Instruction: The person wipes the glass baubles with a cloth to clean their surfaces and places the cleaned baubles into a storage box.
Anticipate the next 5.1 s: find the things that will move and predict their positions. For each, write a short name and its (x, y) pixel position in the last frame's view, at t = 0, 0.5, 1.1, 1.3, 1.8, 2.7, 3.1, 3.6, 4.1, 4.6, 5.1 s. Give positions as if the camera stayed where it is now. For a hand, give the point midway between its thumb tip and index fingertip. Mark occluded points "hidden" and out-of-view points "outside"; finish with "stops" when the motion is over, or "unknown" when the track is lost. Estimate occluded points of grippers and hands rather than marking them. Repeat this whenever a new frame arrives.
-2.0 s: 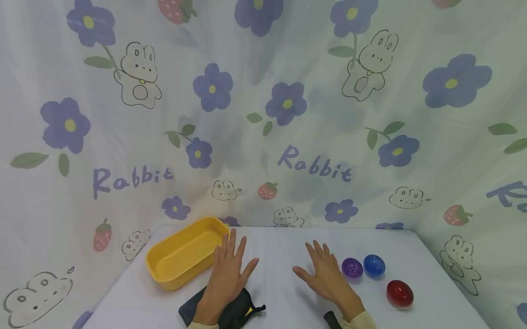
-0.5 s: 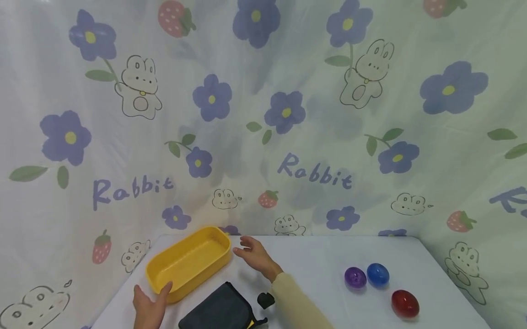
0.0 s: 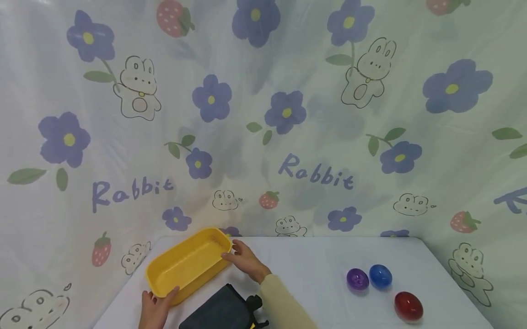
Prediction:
yellow plastic storage box: (189, 264) (191, 266) (196, 266) (199, 265) (208, 259) (231, 252) (239, 251) (249, 250) (261, 252) (269, 256) (276, 260)
left hand: (149, 292) (162, 289) (165, 287) (166, 286) (177, 280) (199, 274) (206, 272) (217, 270) (226, 269) (234, 272) (240, 276)
right hand: (217, 249) (214, 256) (214, 260) (216, 259) (224, 257) (246, 253) (254, 252) (265, 252) (276, 255) (286, 263) (294, 269)

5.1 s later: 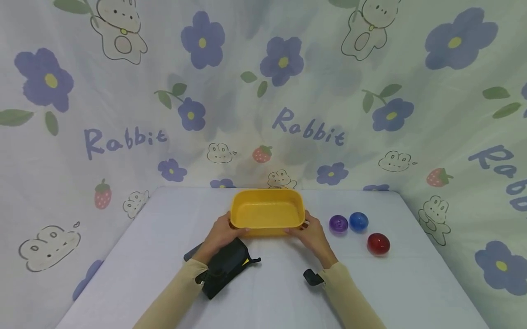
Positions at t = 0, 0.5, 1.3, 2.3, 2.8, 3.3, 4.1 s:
left hand: (235, 225) (239, 226) (215, 218) (198, 247) (197, 252) stops
right hand: (283, 220) (289, 221) (287, 225) (288, 223) (288, 223) (300, 218) (364, 229)

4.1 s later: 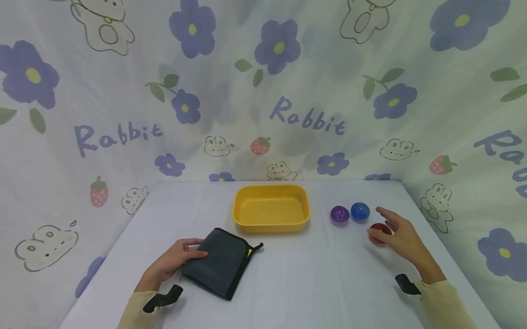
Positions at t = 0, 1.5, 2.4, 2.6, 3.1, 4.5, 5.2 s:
dark grey cloth: (218, 262) (219, 262) (232, 236) (237, 232) (251, 222) (260, 218) (265, 222)
red glass bauble: (380, 234) (375, 237) (328, 221) (316, 217) (287, 209) (275, 214) (279, 207)
left hand: (195, 249) (195, 247) (213, 220) (220, 216) (236, 203) (254, 208) (255, 212)
right hand: (365, 220) (370, 239) (322, 223) (308, 219) (278, 212) (264, 216) (270, 209)

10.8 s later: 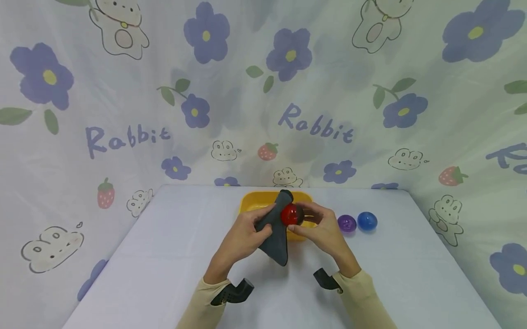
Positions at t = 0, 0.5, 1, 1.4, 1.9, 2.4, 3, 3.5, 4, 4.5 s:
red glass bauble: (291, 216) (291, 217) (291, 216) (287, 222) (285, 221) (285, 220) (291, 215) (289, 221) (284, 228) (284, 221)
right hand: (283, 216) (283, 217) (283, 217) (278, 223) (278, 222) (278, 221) (283, 217) (280, 222) (273, 228) (276, 222)

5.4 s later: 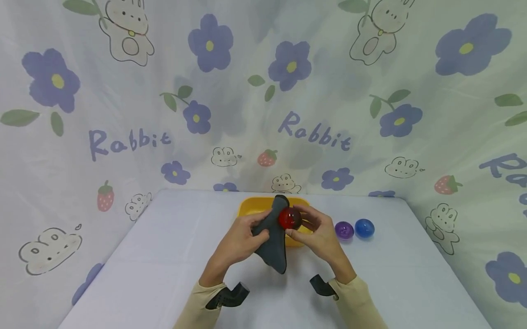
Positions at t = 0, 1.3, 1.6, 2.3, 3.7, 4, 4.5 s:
red glass bauble: (290, 219) (282, 227) (287, 222) stops
right hand: (282, 220) (274, 228) (278, 223) stops

